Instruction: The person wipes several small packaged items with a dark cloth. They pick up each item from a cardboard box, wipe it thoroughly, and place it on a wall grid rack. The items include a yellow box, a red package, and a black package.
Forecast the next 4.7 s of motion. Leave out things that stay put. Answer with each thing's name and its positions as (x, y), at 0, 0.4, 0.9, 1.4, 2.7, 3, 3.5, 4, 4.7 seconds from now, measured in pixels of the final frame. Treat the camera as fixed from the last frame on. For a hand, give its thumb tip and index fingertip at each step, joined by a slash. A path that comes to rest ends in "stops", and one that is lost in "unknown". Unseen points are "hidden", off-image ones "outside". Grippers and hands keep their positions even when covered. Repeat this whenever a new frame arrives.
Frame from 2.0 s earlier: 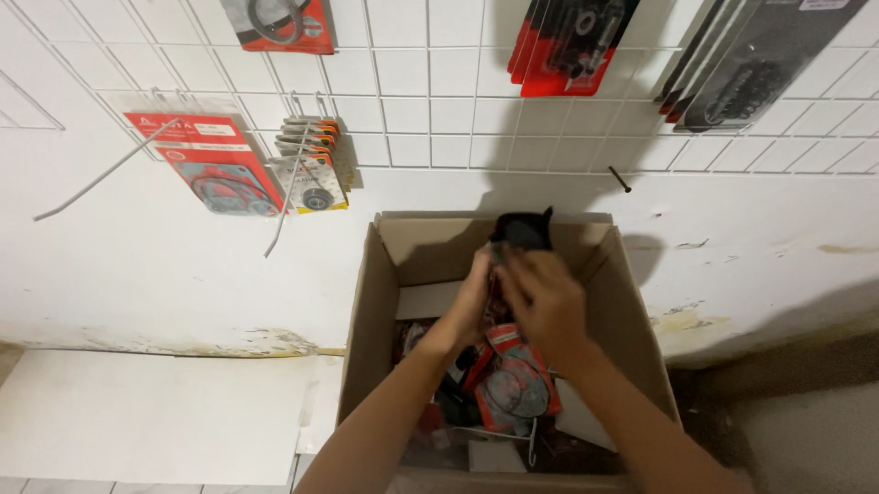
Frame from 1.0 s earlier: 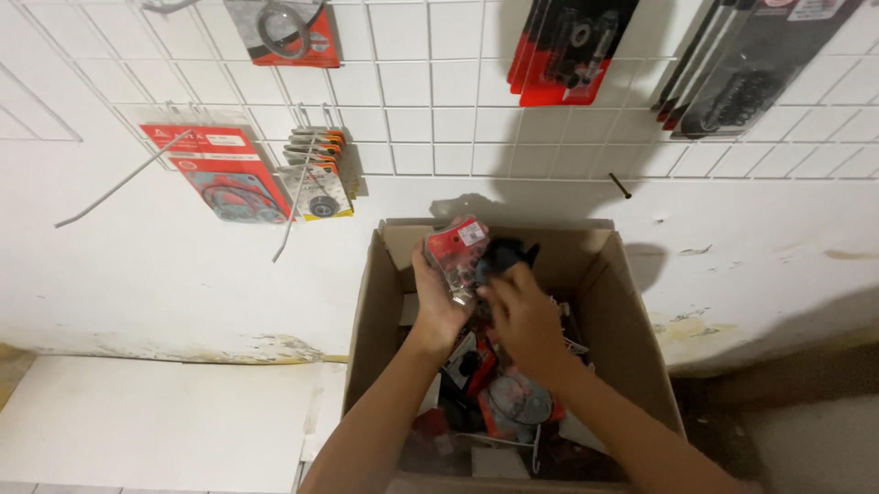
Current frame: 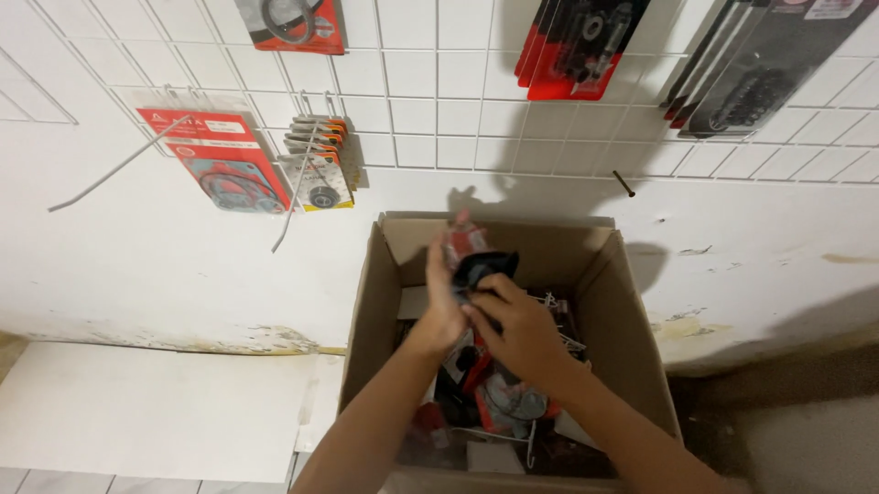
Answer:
dark gray cloth: (485, 272) (502, 259) (516, 249) (535, 263) (487, 261) (511, 251) (517, 245) (523, 245) (510, 254)
small red and clear parts package: (466, 247) (466, 252) (466, 259) (474, 261) hidden (483, 297) (493, 284) (497, 287) (470, 264)
left hand: (436, 229)/(472, 221) (465, 235)/(508, 237) (436, 221)/(467, 203) (444, 222)/(474, 202) (461, 234)/(495, 250) (465, 228)/(495, 246) (476, 225)/(503, 239) (480, 222)/(486, 233) (436, 216)/(471, 231)
right hand: (472, 306)/(472, 300) (492, 285)/(491, 275) (509, 276)/(508, 266) (538, 266)/(543, 241) (482, 296)/(468, 265) (504, 288)/(490, 254) (514, 274)/(503, 243) stops

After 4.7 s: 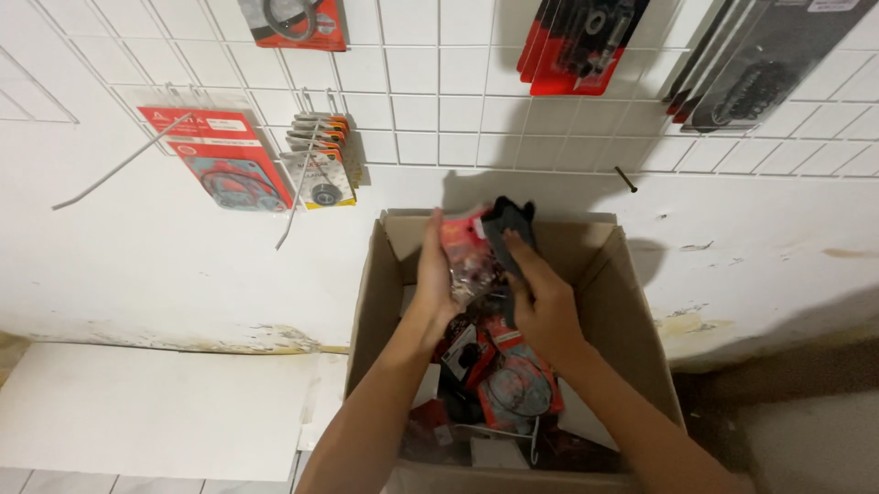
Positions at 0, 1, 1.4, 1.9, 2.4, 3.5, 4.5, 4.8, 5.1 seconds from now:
dark gray cloth: (510, 247) (522, 258) (544, 228) (524, 246) (512, 251) (488, 270) (501, 259) (527, 241) (528, 245)
small red and clear parts package: (470, 258) (461, 249) (468, 249) (476, 268) (468, 268) hidden (450, 247) (467, 252) (468, 247)
left hand: (435, 210)/(471, 225) (419, 207)/(463, 219) (431, 201)/(474, 209) (452, 221)/(487, 238) (456, 225)/(479, 247) (450, 213)/(486, 230) (434, 211)/(465, 224) (452, 215)/(466, 228) (459, 215)/(479, 230)
right hand: (512, 273)/(503, 239) (510, 290)/(487, 274) (543, 259)/(533, 233) (514, 273)/(495, 261) (503, 292)/(482, 275) (472, 309)/(450, 290) (497, 290)/(475, 279) (529, 277)/(500, 263) (532, 281)/(501, 267)

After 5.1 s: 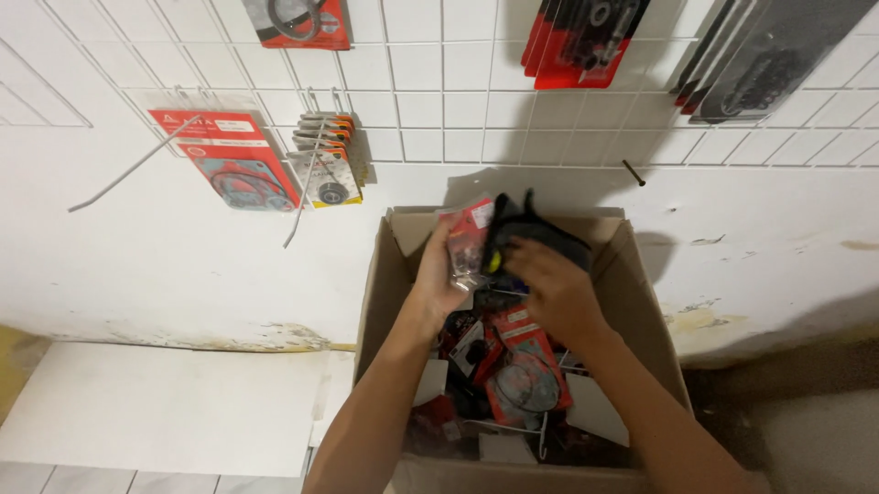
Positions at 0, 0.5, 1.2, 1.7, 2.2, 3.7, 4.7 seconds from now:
dark gray cloth: (530, 240) (521, 243) (512, 250) (534, 235) (548, 230) (523, 249) (480, 256)
small red and clear parts package: (470, 243) (482, 284) (491, 279) (500, 274) (509, 269) (495, 265) (475, 220)
left hand: (460, 211)/(481, 226) (465, 216)/(500, 235) (463, 198)/(463, 215) (487, 223)/(485, 227) (515, 230)/(501, 228) (508, 242)/(502, 240) (436, 207)/(468, 198)
right hand: (534, 277)/(503, 263) (527, 274)/(489, 261) (505, 287)/(479, 255) (531, 265)/(505, 236) (551, 262)/(516, 234) (529, 255)/(521, 221) (491, 289)/(478, 266)

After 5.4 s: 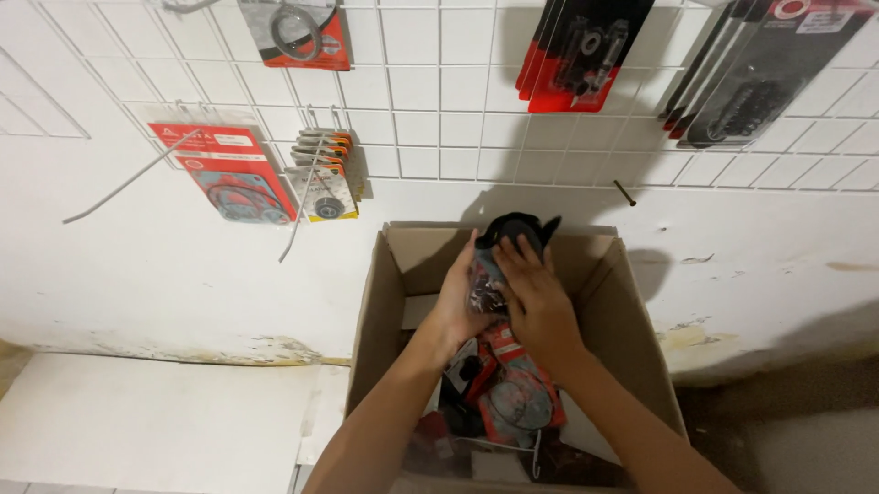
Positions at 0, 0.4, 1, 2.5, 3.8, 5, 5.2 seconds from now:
dark gray cloth: (512, 247) (509, 244) (517, 249) (521, 242) (504, 240) (495, 255) (536, 243)
small red and clear parts package: (485, 288) (482, 286) (494, 304) (480, 267) (490, 282) (530, 247) (510, 267)
left hand: (467, 231)/(501, 244) (462, 223)/(492, 234) (487, 243)/(514, 248) (449, 227)/(478, 232) (487, 231)/(507, 244) (503, 216)/(524, 231) (507, 213)/(528, 227)
right hand: (495, 285)/(489, 251) (498, 283)/(486, 260) (500, 281)/(499, 240) (508, 267)/(527, 266) (500, 272)/(510, 230) (485, 297)/(480, 252) (524, 259)/(532, 217)

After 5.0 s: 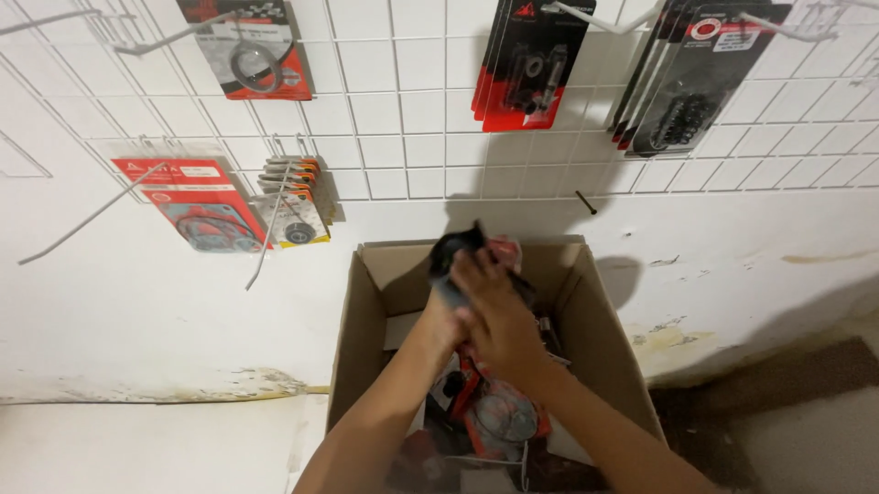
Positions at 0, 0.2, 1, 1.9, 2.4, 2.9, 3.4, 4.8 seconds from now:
dark gray cloth: (467, 268) (506, 254) (496, 278) (502, 286) (494, 294) (485, 293) (466, 304) (478, 289)
small red and clear parts package: (503, 258) (484, 279) (479, 288) (486, 295) (479, 297) (471, 296) hidden hidden
left hand: (474, 229)/(496, 243) (477, 227)/(500, 239) (456, 240)/(483, 253) (477, 247)/(487, 264) (466, 266)/(498, 268) (459, 261)/(492, 262) (453, 271)/(475, 267) (484, 287)/(485, 258)
right hand: (460, 309)/(453, 266) (496, 270)/(501, 229) (493, 271)/(499, 229) (499, 271)/(509, 232) (493, 280)/(498, 251) (487, 284)/(489, 252) (465, 310)/(465, 275) (509, 279)/(516, 243)

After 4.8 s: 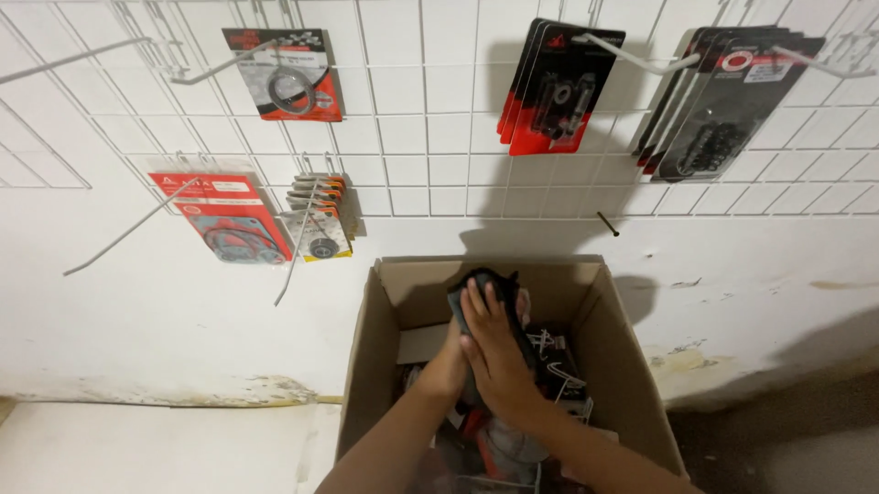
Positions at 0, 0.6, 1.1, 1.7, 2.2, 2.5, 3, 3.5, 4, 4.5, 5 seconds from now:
dark gray cloth: (486, 309) (494, 303) (498, 312) (530, 308) (487, 291) (474, 294) (512, 284) (508, 291) (494, 292) (520, 290) (507, 293)
small red and clear parts package: hidden hidden (470, 288) (498, 304) (471, 326) (492, 269) (483, 305) (478, 325) (473, 327) (494, 311) (484, 339)
left hand: (492, 306)/(493, 278) (472, 263)/(490, 282) (482, 269)/(469, 264) (495, 285)/(491, 273) (446, 264)/(480, 259) (447, 256)/(481, 247) (461, 265)/(490, 280) (468, 270)/(493, 286) (463, 266)/(494, 282) (475, 278)/(501, 287) (473, 273)/(495, 278)
right hand: (516, 299)/(523, 264) (490, 306)/(490, 266) (514, 290)/(511, 287) (529, 286)/(532, 276) (489, 318)/(475, 283) (467, 326)/(458, 290) (490, 306)/(496, 271) (483, 320)/(485, 284) (480, 323)/(479, 289) (507, 302)/(512, 268) (488, 316)/(489, 279)

